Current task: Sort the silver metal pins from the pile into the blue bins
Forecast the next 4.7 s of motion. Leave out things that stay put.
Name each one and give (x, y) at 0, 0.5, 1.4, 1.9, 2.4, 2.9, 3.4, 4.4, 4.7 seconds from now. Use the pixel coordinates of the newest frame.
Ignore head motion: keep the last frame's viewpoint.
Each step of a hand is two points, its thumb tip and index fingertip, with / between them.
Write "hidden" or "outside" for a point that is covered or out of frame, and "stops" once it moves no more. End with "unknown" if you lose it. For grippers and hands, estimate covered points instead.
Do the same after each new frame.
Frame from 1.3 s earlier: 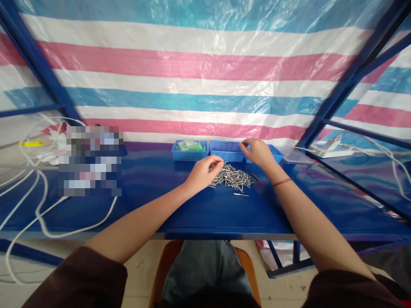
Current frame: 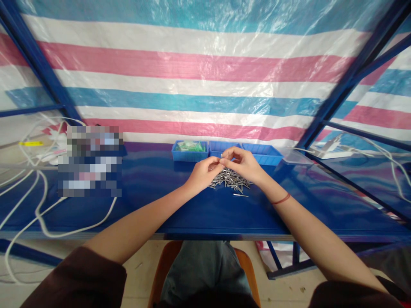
silver metal pin: hidden hidden hidden hidden (240, 160) (221, 157) (222, 157) hidden hidden
left hand: (225, 165)/(225, 167) (222, 162)/(220, 163) (222, 173)/(225, 169) (222, 174)/(225, 172) (225, 173)/(226, 167) (220, 159)/(220, 159) (221, 160)/(221, 157) (222, 169)/(224, 169) (220, 168)/(221, 168)
right hand: (220, 161)/(223, 158) (225, 160)/(223, 162) (246, 182)/(244, 178) (245, 173)/(244, 173) (242, 163)/(243, 161) (222, 161)/(221, 159) (222, 161)/(220, 160) (234, 147)/(235, 145) (239, 169)/(238, 170)

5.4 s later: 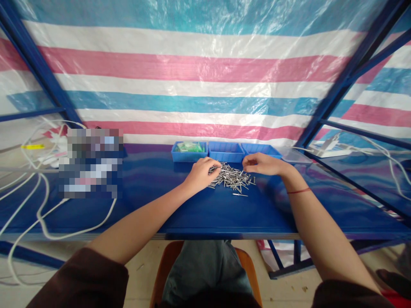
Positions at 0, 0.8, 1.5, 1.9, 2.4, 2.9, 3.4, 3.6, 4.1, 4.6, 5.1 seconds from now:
silver metal pin: (243, 170) (222, 157) hidden hidden hidden hidden hidden hidden hidden hidden hidden
silver metal pin: hidden hidden hidden (249, 179) (226, 163) (220, 158) (221, 160) (224, 156) hidden hidden hidden
silver metal pin: hidden hidden hidden hidden hidden hidden hidden hidden hidden (249, 176) (224, 162)
left hand: (219, 169)/(221, 168) (218, 160)/(220, 158) (217, 162)/(217, 155) (218, 165)/(220, 161) (226, 170)/(223, 161) (220, 161)/(219, 158) (218, 159)/(220, 161) (220, 161)/(221, 156) (224, 177)/(223, 166) (224, 177)/(222, 165) (223, 165)/(222, 163)
right hand: (243, 171)/(245, 171) (223, 161)/(225, 157) (239, 150)/(241, 153) (252, 182)/(255, 181) (228, 161)/(228, 162) (221, 161)/(220, 165) (222, 162)/(224, 160) (224, 155)/(228, 155) (242, 159)/(241, 160) (252, 178)/(253, 178) (220, 164)/(223, 165)

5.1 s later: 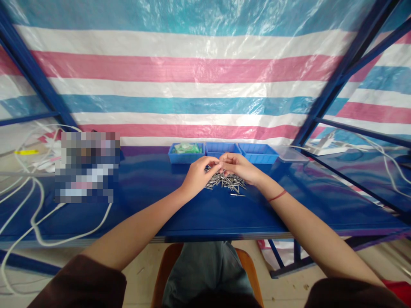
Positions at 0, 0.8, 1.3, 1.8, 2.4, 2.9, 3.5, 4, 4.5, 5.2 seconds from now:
silver metal pin: (221, 163) (217, 159) (223, 151) hidden hidden hidden hidden hidden hidden hidden
silver metal pin: hidden hidden hidden hidden hidden (236, 164) (218, 158) (216, 156) (221, 160) hidden
left hand: (220, 166)/(219, 163) (214, 160)/(216, 158) (218, 165)/(217, 153) (229, 188)/(231, 185) (227, 186)/(229, 185) (226, 179)/(228, 175) (218, 162)/(216, 160) (213, 159)/(215, 154) (215, 161)/(220, 155) (219, 171)/(222, 171)
right hand: (217, 164)/(219, 166) (217, 161)/(219, 158) (226, 148)/(225, 149) (243, 177)/(242, 178) (247, 179)/(245, 180) (237, 166)/(236, 166) (219, 158)/(219, 158) (219, 159)/(219, 155) (220, 160)/(225, 163) (239, 169)/(241, 170)

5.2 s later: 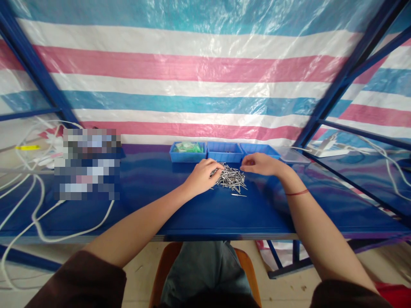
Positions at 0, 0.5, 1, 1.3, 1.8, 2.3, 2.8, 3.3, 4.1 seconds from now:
silver metal pin: hidden hidden (243, 179) (243, 172) (226, 163) (223, 159) (234, 143) hidden hidden
left hand: (220, 170)/(224, 171) (221, 172)/(225, 174) (221, 173)/(225, 175) (223, 174)/(226, 169) (224, 168)/(225, 164) (219, 161)/(221, 160) (221, 169)/(224, 166) (220, 176)/(223, 174) (223, 168)/(224, 168)
right hand: (240, 169)/(242, 170) (242, 180)/(245, 180) (244, 183)/(247, 181) (243, 175)/(247, 175) (227, 168)/(229, 168) (223, 166)/(224, 159) (233, 145)/(233, 143) (239, 174)/(239, 174) (222, 164)/(221, 163)

